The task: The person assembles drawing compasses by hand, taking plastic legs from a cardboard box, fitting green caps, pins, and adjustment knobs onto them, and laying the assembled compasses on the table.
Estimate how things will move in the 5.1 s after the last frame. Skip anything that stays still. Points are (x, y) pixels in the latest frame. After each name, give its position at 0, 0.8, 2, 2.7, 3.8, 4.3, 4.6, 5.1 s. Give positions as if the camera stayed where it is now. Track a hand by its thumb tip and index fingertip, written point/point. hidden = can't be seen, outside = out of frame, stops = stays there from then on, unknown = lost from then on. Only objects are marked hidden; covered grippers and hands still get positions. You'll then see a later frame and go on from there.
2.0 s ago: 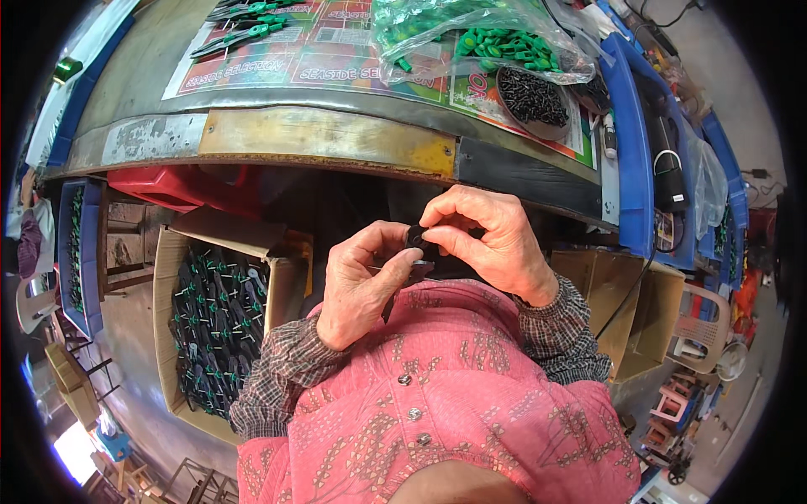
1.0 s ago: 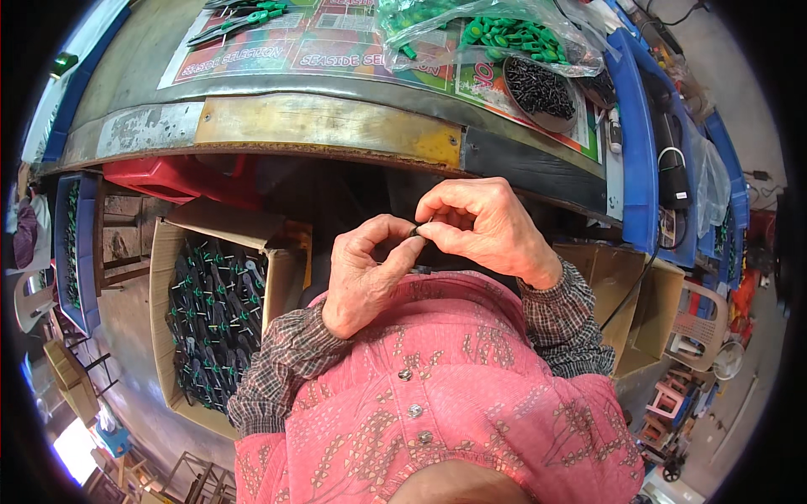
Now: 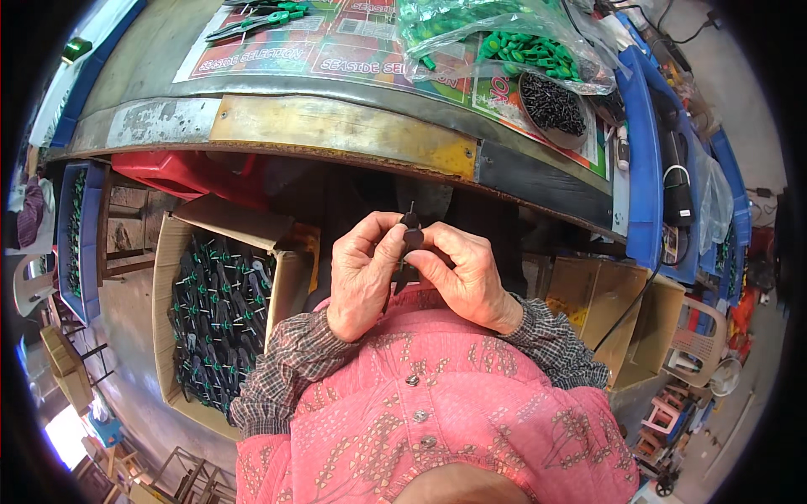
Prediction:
black plastic compass legs: (405, 256) (405, 261) (405, 274) (403, 268) (401, 250) (393, 250) (388, 249) (383, 244)
left hand: (401, 230)/(413, 228) (399, 232)/(410, 226) (411, 245)/(413, 245) (407, 238)/(409, 241) (406, 233)/(406, 227) unknown
right hand: (407, 264)/(412, 246) (409, 249)/(406, 250) (422, 220)/(411, 219) (416, 215)/(408, 220) (481, 124)/(481, 120) (502, 54)/(489, 33) (504, 49)/(497, 37) (501, 49)/(504, 24)

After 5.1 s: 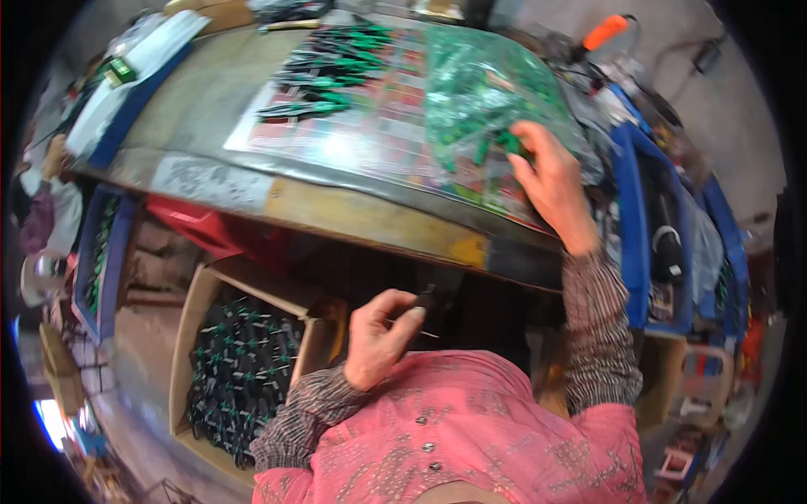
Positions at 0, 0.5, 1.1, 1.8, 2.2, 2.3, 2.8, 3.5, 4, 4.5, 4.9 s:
black plastic compass legs: (414, 320) (428, 325) (422, 342) (425, 339) (420, 343) (420, 345) (428, 359) (425, 359) (422, 354) (415, 339) (420, 336)
green plastic compass cap: (512, 145) (499, 260) (463, 302) (455, 318) (457, 320) (455, 323) (450, 319) (441, 318) (437, 315) (429, 300) (433, 297)
left hand: (422, 310)/(423, 306) (435, 316)/(434, 309) (433, 332)/(435, 325) (434, 335)/(434, 328) (437, 339)/(434, 328) (438, 340)/(436, 328) (440, 340)/(440, 337) (434, 334)/(434, 335) (432, 330)/(434, 329) (424, 321)/(425, 316) (428, 315)/(425, 314)
right hand: (515, 159)/(518, 138) (490, 265)/(491, 255) (465, 299)/(462, 296) (458, 311)/(453, 311) (458, 320)/(455, 315) (457, 321)/(455, 315) (449, 306)/(444, 308) (440, 302)/(437, 312) (437, 299)/(435, 309) (514, 256)/(518, 240) (547, 235)/(557, 219)

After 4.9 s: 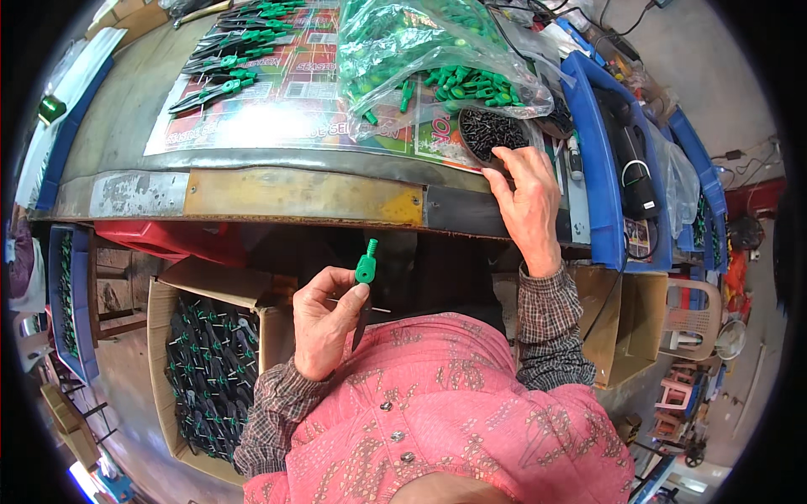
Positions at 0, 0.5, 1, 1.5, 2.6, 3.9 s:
black plastic compass legs: (362, 311) (337, 272) (337, 279) (377, 304) (359, 295) (352, 291)
green plastic compass cap: (367, 265) (339, 217) (337, 219) (382, 251) (375, 249) (359, 244)
small black screw: hidden hidden (484, 166) (392, 269) (376, 266) (369, 260)
left hand: (365, 286)/(363, 285) (338, 246)/(336, 239) (338, 249)/(335, 243) (379, 276)/(378, 271) (367, 276)/(360, 266) (358, 269)/(352, 265)
right hand: (489, 173)/(499, 153) (488, 168)/(495, 159) (489, 169)/(497, 166) (399, 273)/(404, 262) (377, 276)/(385, 263) (376, 263)/(382, 256)

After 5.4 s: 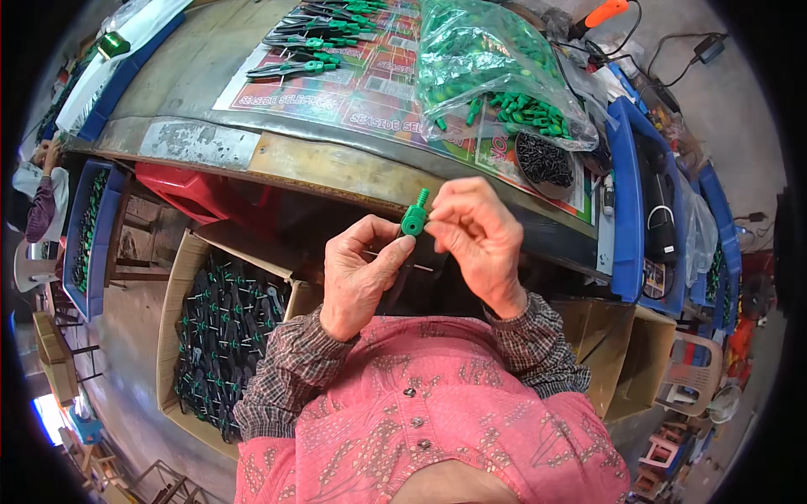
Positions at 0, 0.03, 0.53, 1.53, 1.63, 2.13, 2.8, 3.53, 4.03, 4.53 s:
black plastic compass legs: (400, 268) (400, 269) (397, 264) (391, 257) (393, 260) (396, 261) (390, 235) (277, 74) (284, 75) hidden
green plastic compass cap: (415, 217) (415, 218) (414, 222) (410, 220) (415, 224) (414, 222) (426, 207) (314, 70) (320, 70) hidden
small black screw: (426, 220) (423, 228) (414, 234) hidden hidden hidden hidden hidden hidden hidden
left hand: (408, 240)/(406, 241) (409, 242)/(406, 242) (408, 246)/(404, 241) (404, 245)/(398, 242) (407, 250)/(403, 248) (406, 246)/(404, 244) (404, 245)/(398, 214) (291, 74)/(294, 56) (297, 70)/(304, 51) (244, 187)/(247, 169)
right hand: (433, 219)/(442, 207) (429, 229)/(437, 219) (418, 242)/(429, 232) (413, 234)/(418, 219) (412, 240)/(408, 221) (408, 240)/(402, 226) (415, 212)/(415, 213) (431, 191)/(425, 188) (429, 194)/(425, 191) (442, 186)/(435, 178)

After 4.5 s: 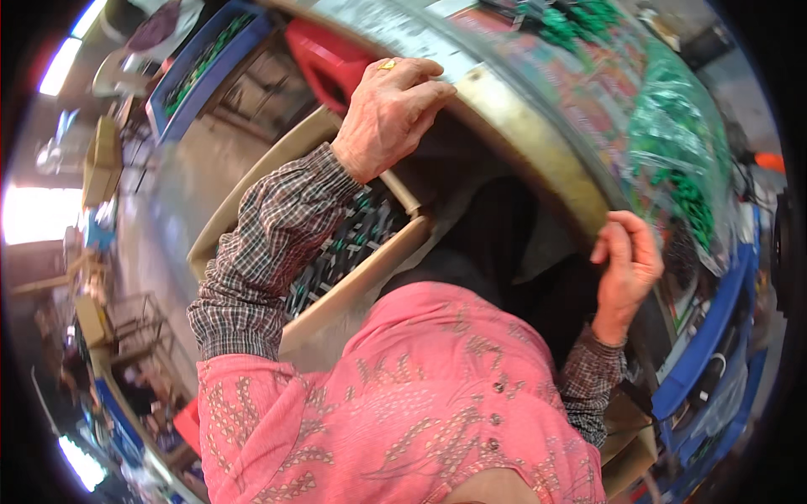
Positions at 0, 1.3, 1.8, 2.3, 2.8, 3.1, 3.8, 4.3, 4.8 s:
black plastic compass legs: hidden hidden hidden (274, 257) (393, 258) (517, 253) (543, 280) (568, 291) (577, 292)
left hand: (435, 102)/(451, 87) (257, 307)/(250, 292) (280, 264)/(268, 253) (280, 259)/(271, 250) (383, 236)/(394, 229) (513, 246)/(523, 241) (557, 260)/(556, 262) (586, 276)/(583, 271) (594, 281)/(588, 277)
right hand: (614, 225)/(613, 214) (628, 218)/(625, 205) (623, 221)/(620, 208) (616, 221)/(614, 209) (496, 271)/(503, 252) (502, 274)/(518, 249) (535, 299)/(553, 278) (674, 292)/(677, 290) (697, 277)/(708, 272)

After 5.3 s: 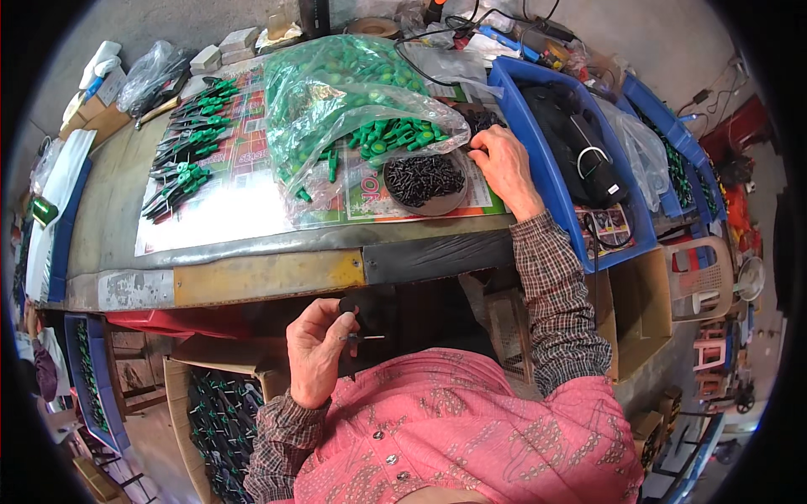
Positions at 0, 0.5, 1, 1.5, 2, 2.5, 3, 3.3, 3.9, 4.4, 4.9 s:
black plastic compass legs: (348, 338) (351, 347) (358, 363) (353, 365) (354, 362) (348, 363) (348, 364) (342, 357) (336, 356) (342, 356) (344, 355)
small dark compass pin: hidden (451, 175) (361, 324) (352, 327) (348, 328) (344, 335) (340, 335) (340, 322) (327, 315) stops
right hand: (471, 154)/(476, 146) (456, 181)/(457, 171) (365, 320)/(367, 314) (354, 323)/(358, 320) (353, 325)/(360, 321) (350, 331)/(355, 326) (343, 333)/(349, 331) (347, 328)/(350, 321) (349, 367)/(340, 350) (348, 349)/(347, 339) (344, 343)/(347, 343)

